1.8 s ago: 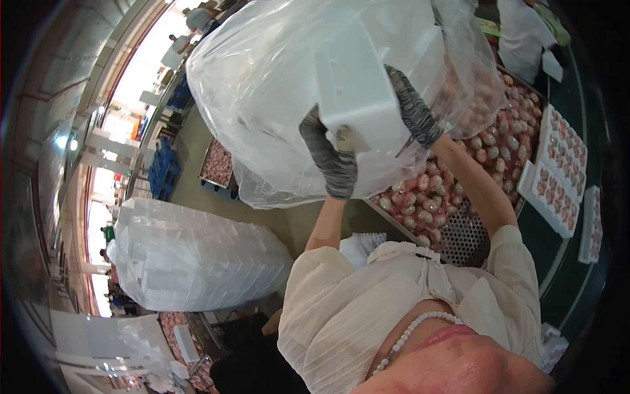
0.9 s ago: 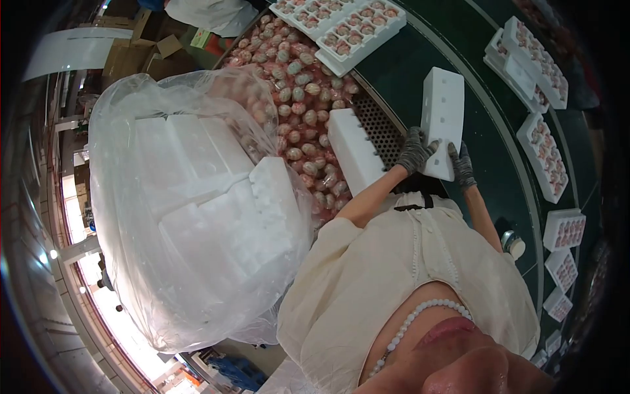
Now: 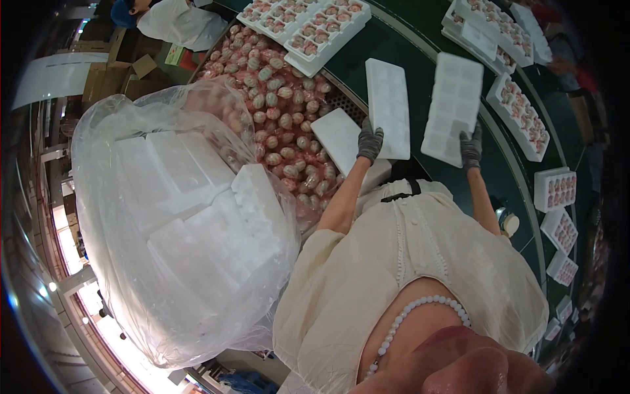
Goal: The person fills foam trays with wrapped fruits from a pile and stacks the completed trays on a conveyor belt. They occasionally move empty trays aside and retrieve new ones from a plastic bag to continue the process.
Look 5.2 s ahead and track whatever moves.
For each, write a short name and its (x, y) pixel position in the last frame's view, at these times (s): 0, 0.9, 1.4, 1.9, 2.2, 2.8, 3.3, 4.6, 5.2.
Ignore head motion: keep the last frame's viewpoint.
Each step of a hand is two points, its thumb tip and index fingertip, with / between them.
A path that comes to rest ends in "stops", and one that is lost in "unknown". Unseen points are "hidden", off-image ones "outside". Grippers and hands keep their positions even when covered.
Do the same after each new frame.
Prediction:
white foam tray: (388, 108) (431, 120) (444, 128) stops
white foam tray: (453, 108) (404, 143) (401, 146) (401, 146) (401, 146) (401, 146) hidden hidden hidden
closed white foam tray pair: (345, 143) (344, 163) (219, 200) (239, 224) (234, 220) (249, 235) stops
plastic-wrapped fruit: hidden hidden hidden hidden hidden (333, 185) (436, 179) (464, 134) hidden
left hand: (381, 129)/(369, 120) (341, 166)/(342, 166) (245, 213)/(216, 225) (245, 245)/(216, 252) (245, 243)/(224, 247) (337, 199)/(313, 186) (435, 167)/(437, 164) (460, 135)/(460, 127) (456, 154)/(461, 149)
right hand: (461, 132)/(474, 121) (436, 131)/(445, 114) (378, 147)/(376, 132) (336, 175)/(338, 165) (328, 178)/(338, 175) (343, 169)/(340, 165) (437, 196)/(450, 174) (465, 138)/(472, 127) (460, 149)/(464, 144)

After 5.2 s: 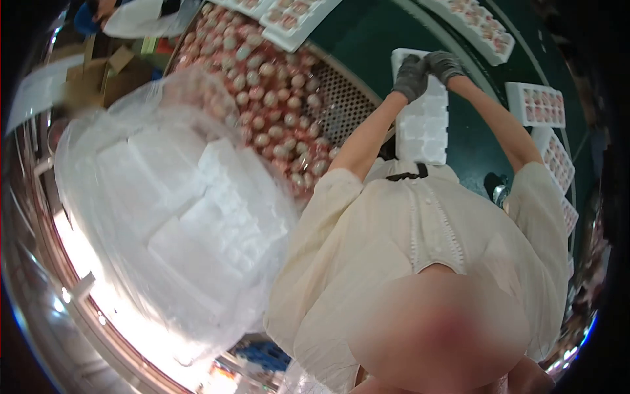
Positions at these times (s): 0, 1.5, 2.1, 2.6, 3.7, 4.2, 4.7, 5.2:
white foam tray: (422, 108) (438, 126) (427, 134) stops
plastic-wrapped fruit: hidden (387, 105) (437, 112) (430, 85) (414, 89) (421, 91) (417, 86) (418, 85)
left hand: (424, 71)/(427, 65) (379, 128)/(375, 118) (414, 94)/(414, 95) (414, 78)/(411, 79) (412, 98)/(415, 90) (400, 118)/(400, 108) (335, 108)/(334, 105) (330, 111)/(308, 96)
right hand: (429, 68)/(431, 63) (423, 128)/(436, 99) (433, 131)/(448, 102) (425, 92)/(427, 78) (420, 85)/(423, 81) (422, 93)/(426, 90) (418, 89)/(424, 87) (418, 89)/(420, 85)

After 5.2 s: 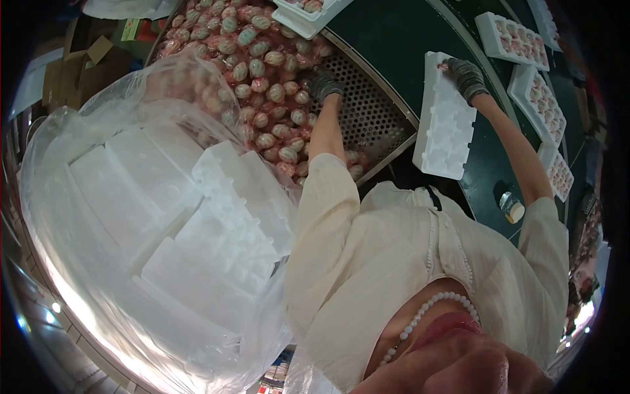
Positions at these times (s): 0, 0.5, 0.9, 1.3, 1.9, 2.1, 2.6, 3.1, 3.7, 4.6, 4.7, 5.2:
white foam tray: (447, 116) (447, 116) (447, 116) (449, 121) (458, 129) stops
plastic-wrapped fruit: (445, 67) (451, 71) (455, 80) stops
plastic-wrapped fruit: hidden hidden hidden (347, 101) (441, 110) (453, 111) (485, 113) (480, 100) (476, 106) (476, 113) (479, 113) hidden
left hand: (339, 83)/(313, 67) (342, 100)/(342, 93) (370, 103)/(353, 87) (353, 99)/(337, 93) (435, 118)/(445, 110) (445, 111)/(450, 105) (471, 105)/(472, 103) (472, 79)/(471, 82) (464, 102)/(466, 95) (463, 113)/(467, 104) (466, 118)/(469, 108) (465, 121)/(466, 111)
right hand: (442, 69)/(443, 65) (453, 76)/(454, 70) (482, 122)/(484, 113) (464, 125)/(469, 118) (458, 114)/(451, 96) (464, 123)/(458, 106) (502, 126)/(492, 115) (485, 118)/(495, 103) (478, 114)/(482, 98) (478, 122)/(486, 114) (478, 120)/(486, 114) (469, 110)/(474, 104)

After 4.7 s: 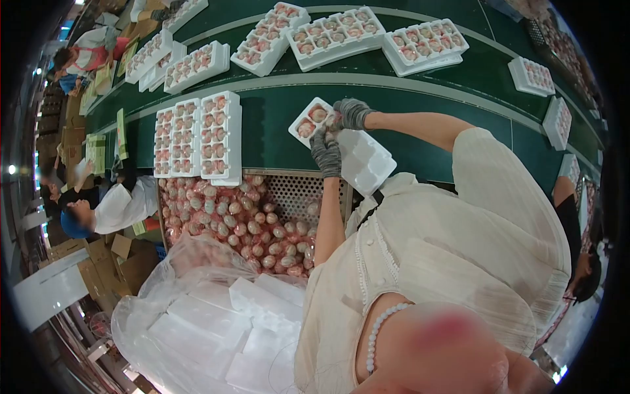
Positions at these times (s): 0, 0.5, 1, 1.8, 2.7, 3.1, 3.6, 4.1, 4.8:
plastic-wrapped fruit: (333, 122) hidden hidden (332, 130) (401, 180) (430, 191) hidden hidden hidden
plastic-wrapped fruit: (313, 209) (313, 209) (313, 209) (313, 209) (313, 209) (313, 209) (313, 209) (308, 204) (322, 147)
left hand: (329, 136)/(325, 129) (332, 137)/(328, 131) (335, 136)/(333, 128) (340, 143)/(324, 136) (340, 141)/(316, 128) (336, 142)/(318, 130) (298, 210)/(291, 205) (315, 200)/(308, 197) (311, 163)/(310, 158)
right hand: (335, 128)/(340, 115) (329, 128)/(329, 120) (332, 128)/(334, 119) (336, 128)/(338, 119) (415, 176)/(417, 184) (431, 184)/(428, 187) (419, 180)/(416, 180) (431, 177)/(427, 174) (329, 147)/(322, 137)

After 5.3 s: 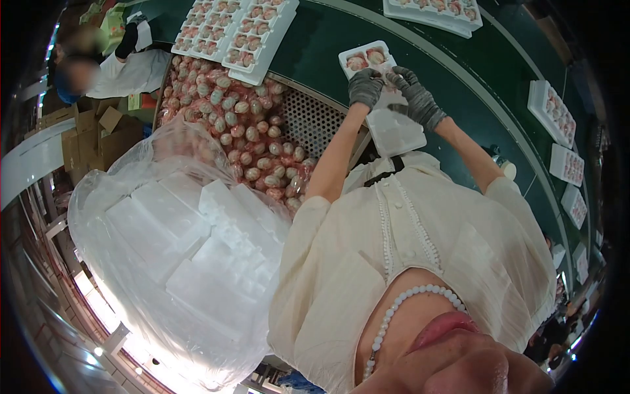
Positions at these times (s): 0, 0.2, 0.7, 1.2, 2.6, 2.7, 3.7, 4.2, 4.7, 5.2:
plastic-wrapped fruit: (389, 84) (386, 84) (389, 77) (386, 80) (417, 94) stops
plastic-wrapped fruit: hidden hidden hidden hidden (295, 135) (310, 127) (377, 95) (378, 102) (388, 95) (387, 102)
left hand: (378, 78)/(376, 73) (378, 85)/(374, 81) (378, 81)/(376, 76) (383, 93)/(384, 84) (282, 143)/(284, 143) (293, 135)/(295, 133) (372, 115)/(370, 100) (372, 117)/(371, 106) (351, 118)/(350, 105) (259, 130)/(251, 125)
right hand: (393, 102)/(392, 75) (390, 97)/(388, 76) (393, 82)/(393, 72) (388, 82)/(391, 76) (365, 113)/(359, 98) (349, 123)/(342, 104) (384, 103)/(383, 89) (384, 103)/(382, 94) (389, 101)/(390, 92) (388, 109)/(389, 100)

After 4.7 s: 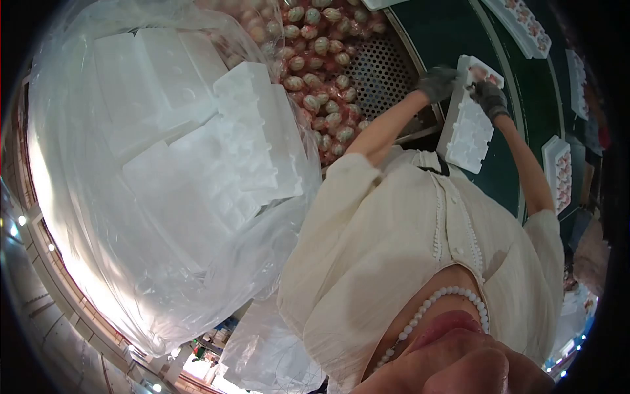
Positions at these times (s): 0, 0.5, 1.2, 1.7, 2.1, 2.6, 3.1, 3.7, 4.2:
plastic-wrapped fruit: (472, 89) (473, 93) (485, 102) stops
plastic-wrapped fruit: hidden (331, 42) (478, 113) (503, 132) (502, 131) (495, 128) (491, 128) (491, 129) (507, 153)
plastic-wrapped fruit: hidden hidden hidden hidden hidden hidden hidden (311, 101) (465, 134)
left hand: (454, 85)/(456, 75) (332, 44)/(325, 35) (473, 101)/(475, 100) (498, 119)/(493, 112) (489, 128)/(492, 118) (483, 134)/(489, 123) (433, 106)/(434, 98) (327, 113)/(319, 98) (462, 131)/(466, 122)
right hand: (474, 94)/(477, 88) (475, 98)/(478, 93) (474, 130)/(483, 113) (500, 140)/(506, 129) (502, 137)/(506, 132) (490, 127)/(499, 130) (489, 134)/(497, 133) (488, 128)/(490, 126) (466, 152)/(478, 131)

